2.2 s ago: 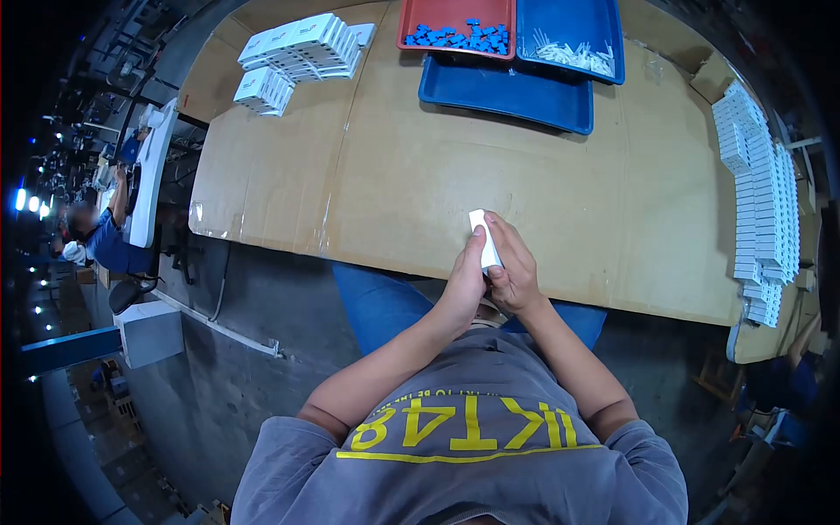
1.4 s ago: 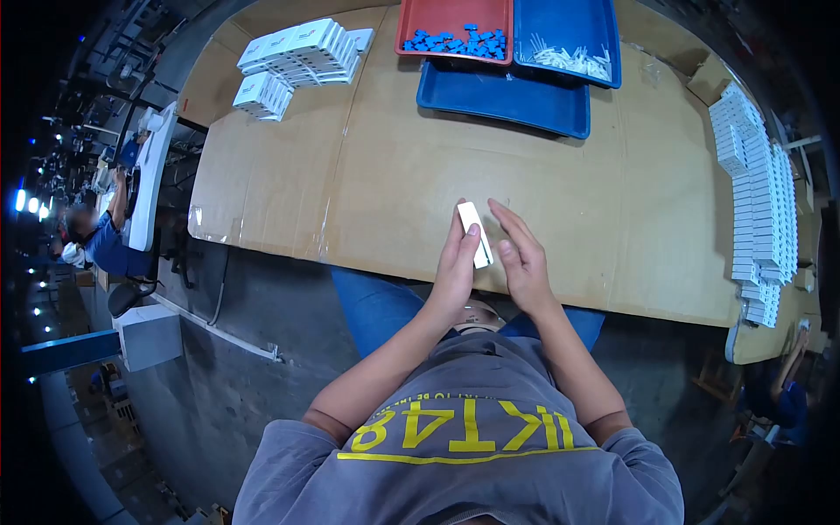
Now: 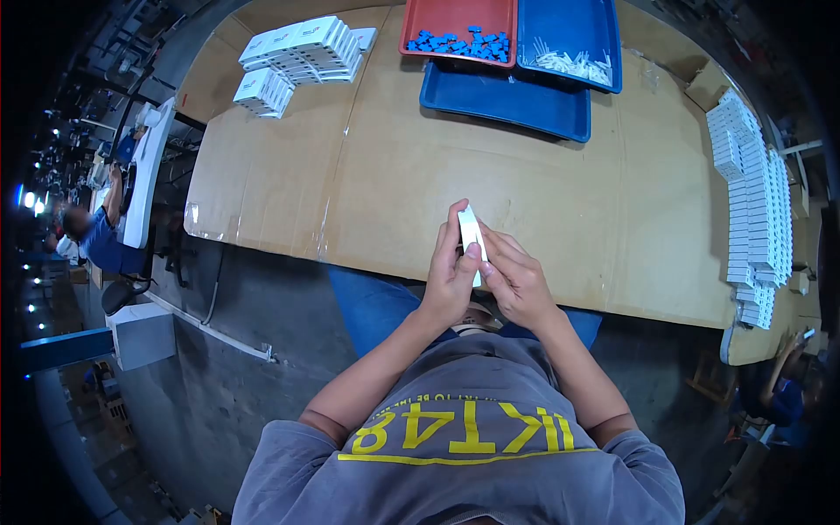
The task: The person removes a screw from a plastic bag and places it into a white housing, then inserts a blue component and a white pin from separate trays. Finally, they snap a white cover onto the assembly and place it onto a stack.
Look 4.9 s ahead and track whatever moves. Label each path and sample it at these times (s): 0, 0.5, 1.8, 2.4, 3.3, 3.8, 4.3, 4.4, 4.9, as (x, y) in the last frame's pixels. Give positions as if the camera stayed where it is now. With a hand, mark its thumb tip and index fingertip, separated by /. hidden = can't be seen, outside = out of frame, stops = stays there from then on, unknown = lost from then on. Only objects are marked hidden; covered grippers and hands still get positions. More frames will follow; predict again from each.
white square housing: (469, 236) (474, 230) (453, 254) (440, 248) (485, 240) (453, 226) stops
white square cover: (475, 236) (484, 229) (466, 254) (453, 242) (494, 241) (464, 227) (467, 232) stops
left hand: (476, 243)/(462, 202) (489, 251)/(469, 193) (447, 272)/(450, 218) (411, 226)/(451, 208) (464, 230)/(482, 223) (449, 224)/(462, 216) (459, 231)/(470, 224) (458, 232)/(473, 231) (458, 231)/(476, 246)
right hand: (482, 268)/(477, 230) (506, 231)/(492, 215) (470, 262)/(457, 231) (455, 281)/(469, 220) (516, 245)/(496, 211) (474, 264)/(472, 227) (478, 262)/(478, 231) stops

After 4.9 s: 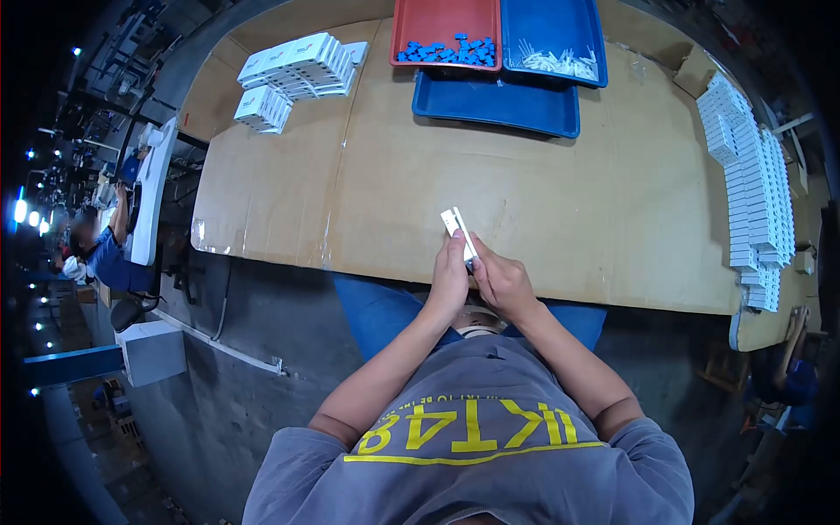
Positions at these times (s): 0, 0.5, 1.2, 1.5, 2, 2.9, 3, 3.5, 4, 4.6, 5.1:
white square housing: (454, 230) (455, 242) (479, 232) (467, 235) (460, 225) (459, 239) (454, 235) (461, 241) (456, 254) (456, 247) (434, 242)
white square cover: (465, 232) (462, 239) (487, 231) (475, 234) (468, 226) (468, 240) (464, 237) (468, 239) (463, 250) (466, 243) (447, 237)
left hand: (454, 231)/(473, 245) (448, 218)/(473, 237) (485, 266)/(455, 192) (456, 228)/(461, 195) (449, 240)/(455, 195) (450, 257)/(457, 201) (444, 252)/(450, 193) (477, 263)/(448, 198) (458, 276)/(453, 220) (449, 268)/(448, 208) (412, 223)/(448, 215)
right hand: (477, 260)/(474, 234) (476, 250)/(470, 233) (489, 230)/(484, 217) (470, 255)/(479, 216) (467, 263)/(476, 224) (477, 272)/(479, 231) (483, 263)/(478, 224) (469, 250)/(472, 220) (461, 265)/(464, 227) (468, 250)/(461, 227) (464, 271)/(472, 217)

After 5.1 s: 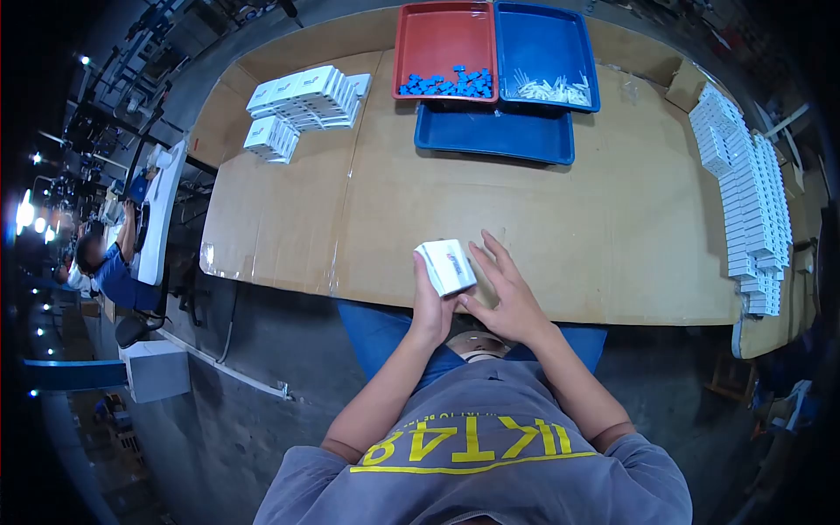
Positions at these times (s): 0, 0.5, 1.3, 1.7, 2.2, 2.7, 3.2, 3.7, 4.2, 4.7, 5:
white square housing: (437, 270) (463, 278) (477, 257) (456, 248) (457, 252) (461, 255) (470, 262) (478, 253) (470, 248) (470, 257) (466, 258)
white square cover: (449, 265) (471, 276) (486, 257) (465, 250) (466, 254) (470, 257) (476, 260) (486, 253) (478, 250) (475, 257) (473, 259)
left hand: (416, 253)/(450, 245) (444, 253)/(477, 252) (487, 270)/(455, 239) (463, 254)/(458, 236) (459, 256)/(470, 251) (461, 255)/(475, 263) (464, 240)/(486, 258) (485, 288)/(465, 224) (470, 251)/(463, 216) (464, 265)/(464, 223) (459, 267)/(463, 224)
right hand: (465, 297)/(472, 247) (462, 303)/(462, 252) (512, 241)/(479, 233) (475, 282)/(473, 250) (477, 280)/(476, 256) (479, 282)/(478, 262) (498, 261)/(490, 255) (500, 255)/(496, 241) (476, 276)/(483, 243) (477, 285)/(483, 253) (476, 285)/(482, 251)

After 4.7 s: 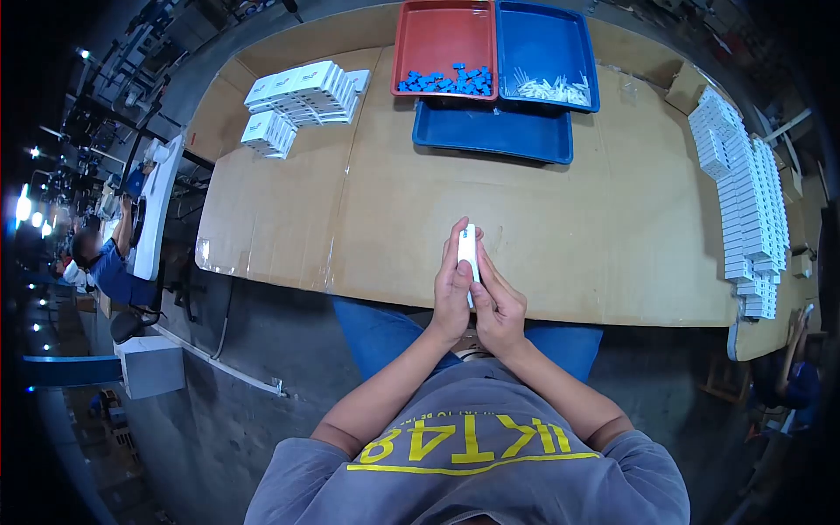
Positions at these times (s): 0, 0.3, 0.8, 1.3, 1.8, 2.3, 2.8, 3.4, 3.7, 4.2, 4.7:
white square housing: (467, 255) (463, 256) (464, 262) (457, 266) (455, 273) (451, 254) (470, 276) (477, 258) (452, 262) (454, 250) (457, 251)
white square cover: (472, 255) (471, 257) (470, 258) (463, 260) (466, 269) (459, 254) (479, 274) (487, 258) (464, 260) (464, 252) (467, 253)
left hand: (462, 263)/(461, 221) (457, 265)/(460, 222) (481, 280)/(453, 218) (460, 292)/(448, 236) (440, 287)/(452, 238) (453, 277)/(443, 224) (451, 248)/(486, 252) (471, 268)/(477, 237) (439, 248)/(452, 232) (459, 251)/(467, 241) (458, 249)/(474, 258)
right hand: (474, 283)/(480, 251) (473, 284)/(479, 249) (475, 262)/(470, 244) (460, 277)/(461, 248) (463, 277)/(462, 248) (472, 266)/(468, 245) (463, 310)/(472, 246) (497, 260)/(484, 229) (483, 268)/(475, 240) (472, 282)/(471, 251) (474, 278)/(473, 255)

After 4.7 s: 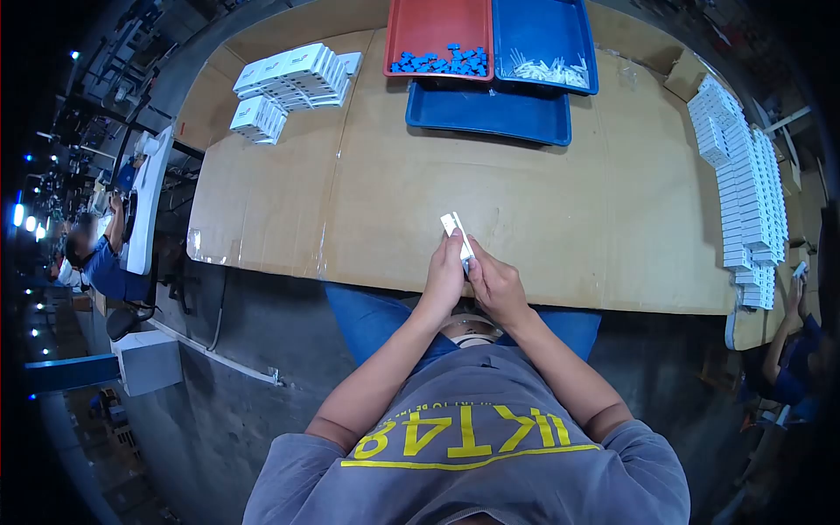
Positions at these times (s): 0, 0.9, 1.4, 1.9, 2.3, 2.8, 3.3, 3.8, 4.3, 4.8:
white square housing: (453, 234) (462, 243) (473, 231) (456, 229) (457, 233) (462, 230) (454, 238) (460, 243) (469, 279) (471, 279)
white square cover: (463, 236) (470, 242) (480, 229) (464, 231) (465, 234) (470, 230) (461, 236) (469, 239) (478, 278) (483, 279)
left hand: (453, 232)/(470, 241) (460, 224)/(474, 234) (479, 258)/(458, 197) (435, 225)/(452, 198) (432, 232)/(454, 201) (472, 256)/(450, 194) (451, 256)/(447, 213) (449, 252)/(455, 216) (446, 243)/(489, 252) (451, 245)/(492, 255)
right hand: (470, 261)/(469, 238) (495, 240)/(482, 234) (483, 238)/(481, 223) (460, 260)/(471, 227) (465, 264)/(471, 231) (479, 240)/(475, 220) (456, 254)/(461, 227) (469, 248)/(467, 233) (462, 310)/(468, 247) (469, 300)/(476, 249)

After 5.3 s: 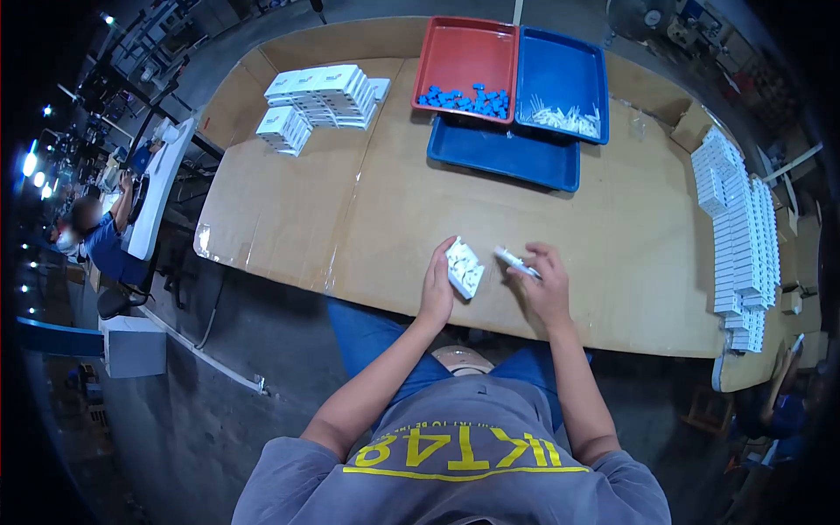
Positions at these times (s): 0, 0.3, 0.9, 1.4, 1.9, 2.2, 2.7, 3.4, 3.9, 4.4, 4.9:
white square housing: (463, 268) (466, 274) (473, 223) (469, 233) stops
white square cover: (518, 264) (512, 291) (513, 234) (513, 250) stops
small clear screw bag: hidden hidden hidden hidden hidden (524, 139) (551, 147) (496, 273) (488, 283) (476, 285) (478, 291)
left hand: (441, 254)/(457, 241) (461, 308)/(470, 283) (490, 268)/(489, 236) (487, 267)/(484, 243) (485, 267)/(483, 245) (485, 268)/(482, 245) (487, 273)/(482, 249) (489, 264)/(491, 260) (483, 277)/(484, 278) (469, 278)/(469, 274) (474, 278)/(480, 281)
right hand: (515, 274)/(527, 266) (500, 321)/(511, 303) (501, 260)/(507, 242) (508, 244)/(512, 236) (490, 140)/(505, 134) (503, 145)/(515, 142) (545, 147)/(550, 146) (509, 271)/(507, 269) (498, 281)/(494, 279) (489, 280)/(485, 277) (489, 288)/(487, 275)

